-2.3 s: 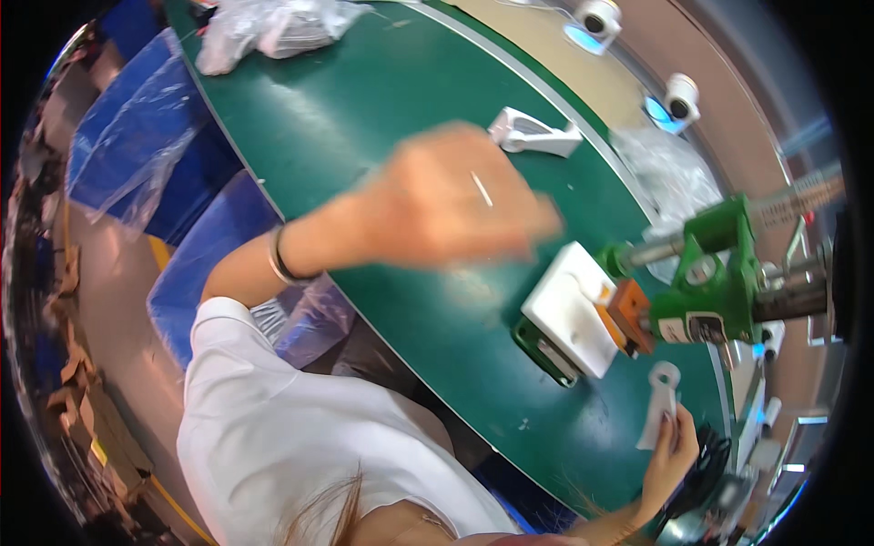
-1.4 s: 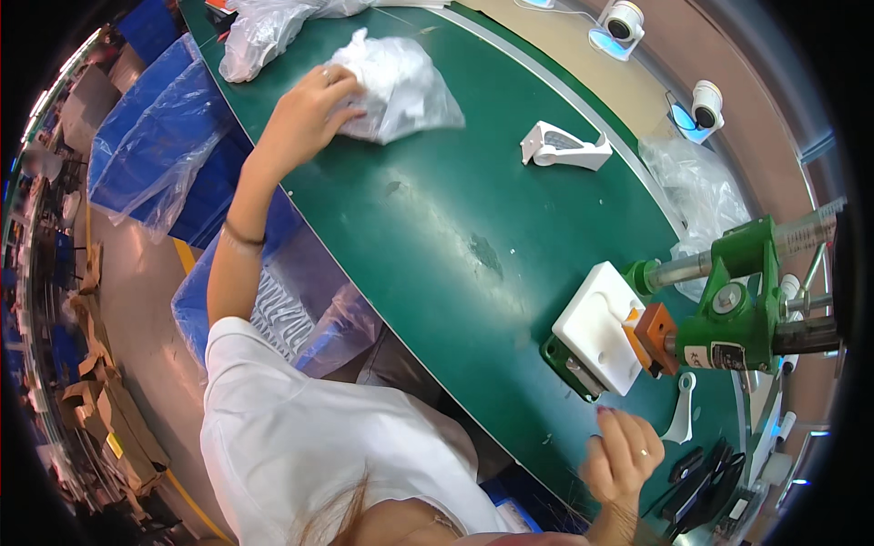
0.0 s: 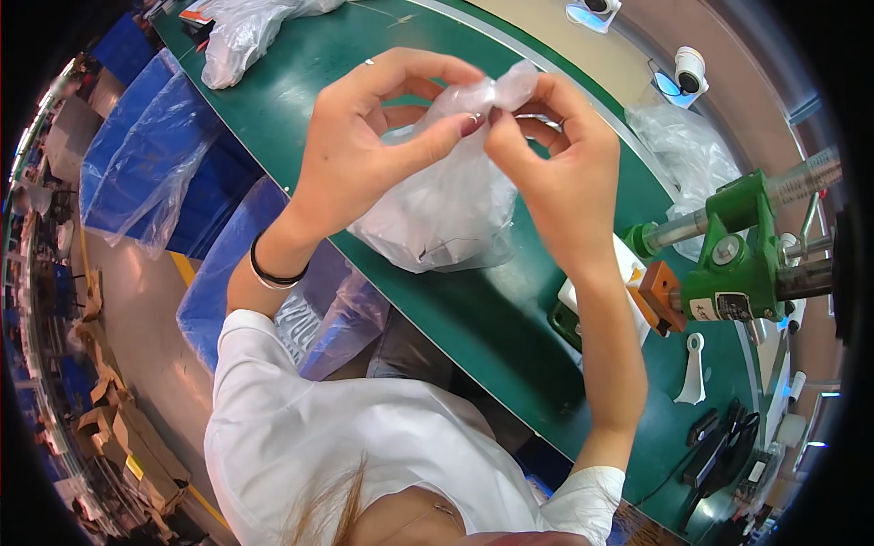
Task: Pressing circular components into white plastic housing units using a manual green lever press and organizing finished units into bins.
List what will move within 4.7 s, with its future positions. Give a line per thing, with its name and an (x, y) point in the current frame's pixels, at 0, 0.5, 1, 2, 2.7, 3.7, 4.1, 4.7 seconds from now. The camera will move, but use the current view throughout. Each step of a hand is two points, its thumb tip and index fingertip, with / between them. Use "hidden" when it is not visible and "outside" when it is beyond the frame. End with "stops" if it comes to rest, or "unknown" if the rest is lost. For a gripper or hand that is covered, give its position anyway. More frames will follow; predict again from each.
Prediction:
clear plastic bag: (440, 191) (455, 212) (449, 218) (459, 232) (467, 173) (356, 102) (351, 60) (388, 110)
bunch of white plastic covers: (437, 212) (450, 226) (445, 226) (470, 243) (466, 213) (341, 138) (323, 78) (384, 127)
left hand: (455, 126)/(470, 76) (472, 142)/(465, 118) (463, 146)/(451, 133) (448, 163)/(447, 121) (421, 253)/(408, 156) (306, 114)/(272, 85) (308, 65)/(309, 19) (369, 152)/(343, 94)
right hand: (487, 116)/(497, 91) (507, 184)/(509, 164) (513, 166)/(500, 135) (515, 147)/(502, 106) (493, 262)/(513, 158) (359, 178)/(386, 99) (479, 37)/(469, 26) (384, 82)/(394, 42)

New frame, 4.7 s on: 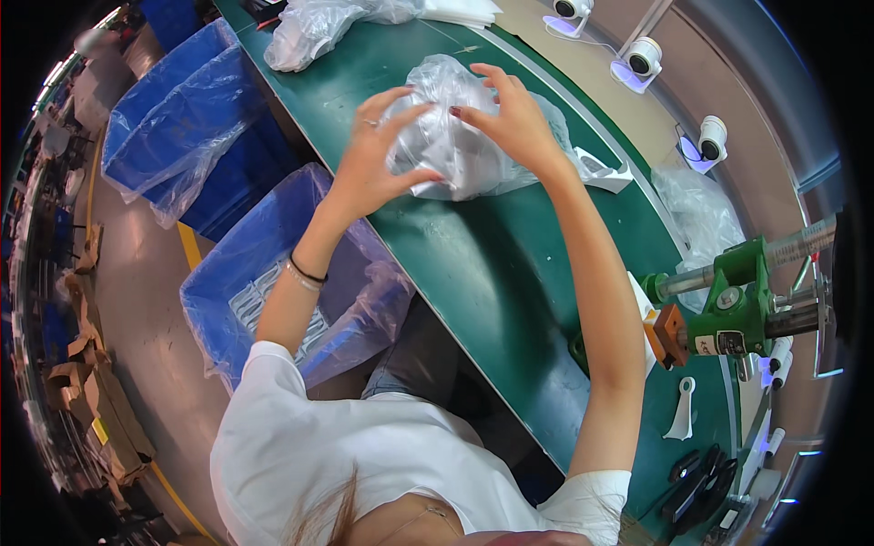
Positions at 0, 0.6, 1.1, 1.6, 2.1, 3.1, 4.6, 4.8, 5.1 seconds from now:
clear plastic bag: (462, 134) (466, 110) (506, 105) (525, 108) (528, 85) (536, 60) (725, 262) (708, 185) (746, 200)
bunch of white plastic covers: (451, 147) (454, 130) (510, 139) (519, 138) (535, 149) (516, 145) stops
left hand: (437, 168)/(428, 109) (388, 82)/(386, 73) outside (471, 14)/outside (483, 62)/(486, 57) (534, 27)/(541, 5) (697, 249)/(708, 220) (706, 265)/(721, 245) (713, 265)/(731, 249)
right hand: (460, 106)/(474, 71) outside (517, 4)/outside outside outside (540, 24)/outside (697, 262)/(701, 253) (665, 328)/(669, 310) (631, 349)/(635, 331)

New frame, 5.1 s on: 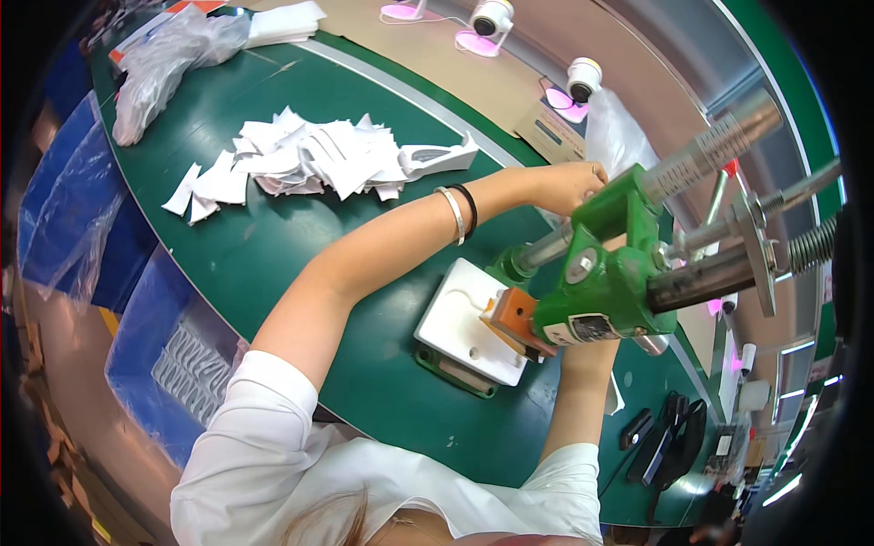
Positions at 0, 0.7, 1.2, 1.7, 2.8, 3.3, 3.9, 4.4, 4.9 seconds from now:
clear plastic bag: (617, 136) (573, 181) stops
white plastic housing arm: (440, 161) (456, 158) (475, 172) (194, 151) (345, 378) (457, 411) (465, 408) (462, 410) (480, 408)
white plastic cover plate: hidden hidden hidden hidden (409, 368) (473, 409) (489, 407) (478, 412) (497, 413)
left hand: (597, 222)/(618, 198) (473, 165)/(465, 140) (479, 163)/(482, 150) (203, 156)/(227, 131) (342, 363)/(377, 331) (435, 420)/(467, 380) (452, 416)/(473, 378) (432, 411)/(463, 389) (458, 404)/(464, 388)
right hand: (520, 336)/(521, 315) (603, 255)/(606, 243) (555, 402)/(570, 367) (312, 219)/(315, 198) (394, 380)/(364, 331) (477, 419)/(486, 374) (476, 415)/(487, 373) (489, 424)/(530, 383) (502, 416)/(523, 391)

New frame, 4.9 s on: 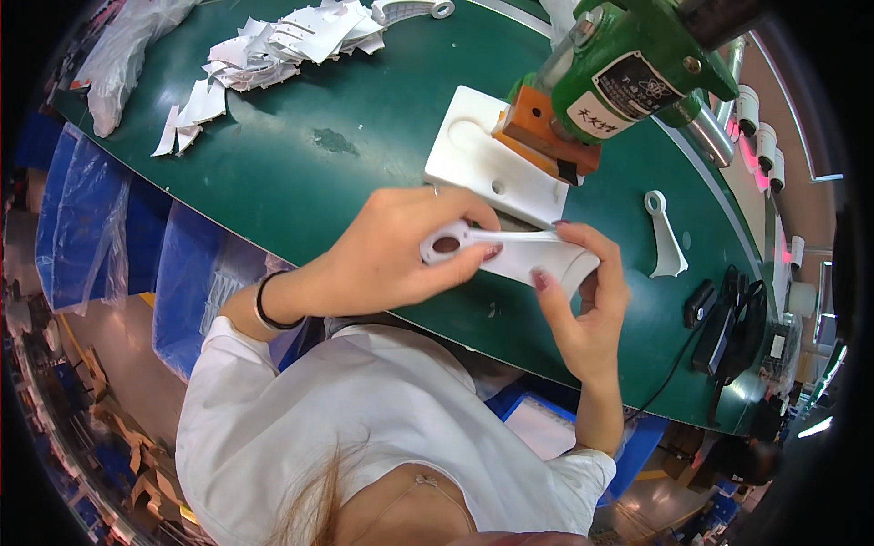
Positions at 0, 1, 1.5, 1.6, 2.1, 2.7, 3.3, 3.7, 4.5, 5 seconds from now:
white plastic housing arm: (508, 254) (510, 156) (510, 153) (510, 154) (509, 162) (506, 152) (518, 262) (689, 238) (657, 222) (654, 228)
white plastic housing arm: (411, 10) (411, 10) (411, 10) (411, 10) (411, 10) (411, 10) (411, 10) (411, 10) (411, 10) outside
white plastic cover plate: (533, 262) hidden hidden hidden hidden hidden (538, 271) (671, 230) (653, 216) hidden
metal press lever with red knob: hidden hidden hidden hidden (653, 311) (730, 98) hidden hidden hidden hidden
left hand: (478, 251)/(482, 229) (467, 181)/(504, 92) (465, 195)/(504, 77) (466, 196)/(507, 78) (475, 202)/(516, 86) (472, 154)/(488, 114) (468, 264)/(502, 226) (465, 263)/(496, 256) outside outside
right hand: (542, 268)/(562, 232) (556, 214)/(584, 139) unknown

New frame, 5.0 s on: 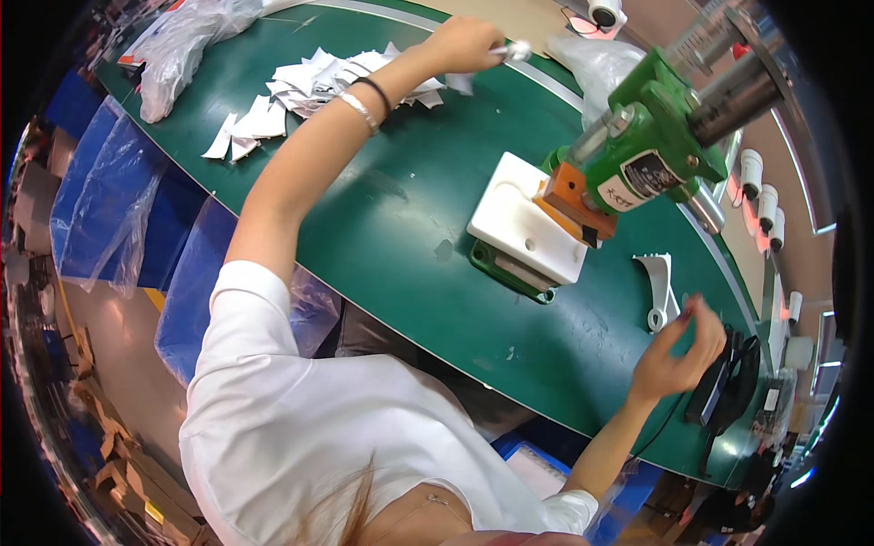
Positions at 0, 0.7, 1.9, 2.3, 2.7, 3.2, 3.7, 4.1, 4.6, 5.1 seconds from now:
white plastic housing arm: (489, 57) (253, 149) (319, 168) (413, 251) (513, 292) (554, 318) (559, 307) (561, 307) (560, 308) (554, 298)
white plastic cover plate: hidden hidden (403, 91) (440, 268) (527, 314) (575, 332) (579, 323) (579, 322) (580, 322) (575, 315)
left hand: (483, 59)/(480, 53) (225, 148)/(219, 137) (298, 197)/(294, 163) (384, 263)/(396, 227) (478, 301)/(499, 281) (548, 332)/(559, 308) (554, 303)/(555, 287) (544, 307)/(554, 283) (553, 307)/(556, 288) (546, 288)/(540, 273)
right hand: (678, 308)/(690, 300) (391, 107)/(382, 88) (397, 82)/(414, 69) (456, 258)/(412, 220) (528, 324)/(522, 296) (566, 326)/(576, 318) (565, 337)/(585, 310) (578, 330)/(594, 304) (570, 332)/(584, 306) (560, 327)/(602, 291)

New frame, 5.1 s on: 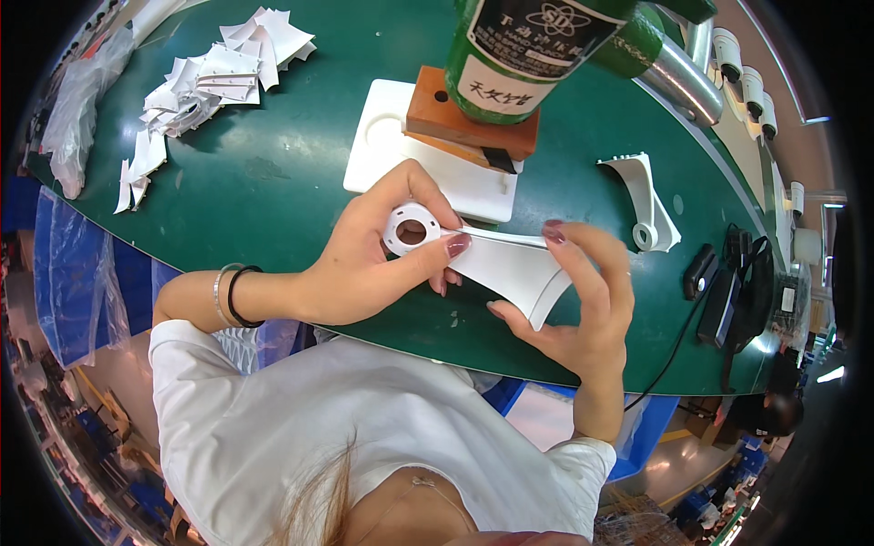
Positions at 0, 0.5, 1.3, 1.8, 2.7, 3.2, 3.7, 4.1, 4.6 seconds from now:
white plastic housing arm: (481, 253) (462, 169) (445, 156) (440, 151) (410, 151) (467, 276) (650, 221) (638, 209) (624, 214)
white plastic cover plate: (512, 273) hidden hidden hidden hidden (485, 283) (653, 238) (635, 220) (622, 228)
metal press lever with red knob: hidden hidden hidden (792, 123) (667, 8) (673, 22) (673, 22) hidden hidden
left hand: (459, 247)/(449, 226) (407, 172)/(393, 122) (399, 206)/(417, 93) (403, 199)/(415, 92) (350, 142)/(365, 96) (384, 281)/(383, 236) (388, 305)/(390, 261) (255, 149)/(262, 128) (269, 30)/(262, 9)
right hand: (503, 285)/(544, 235) (501, 212)/(540, 125) (781, 71)/(744, 34) unknown

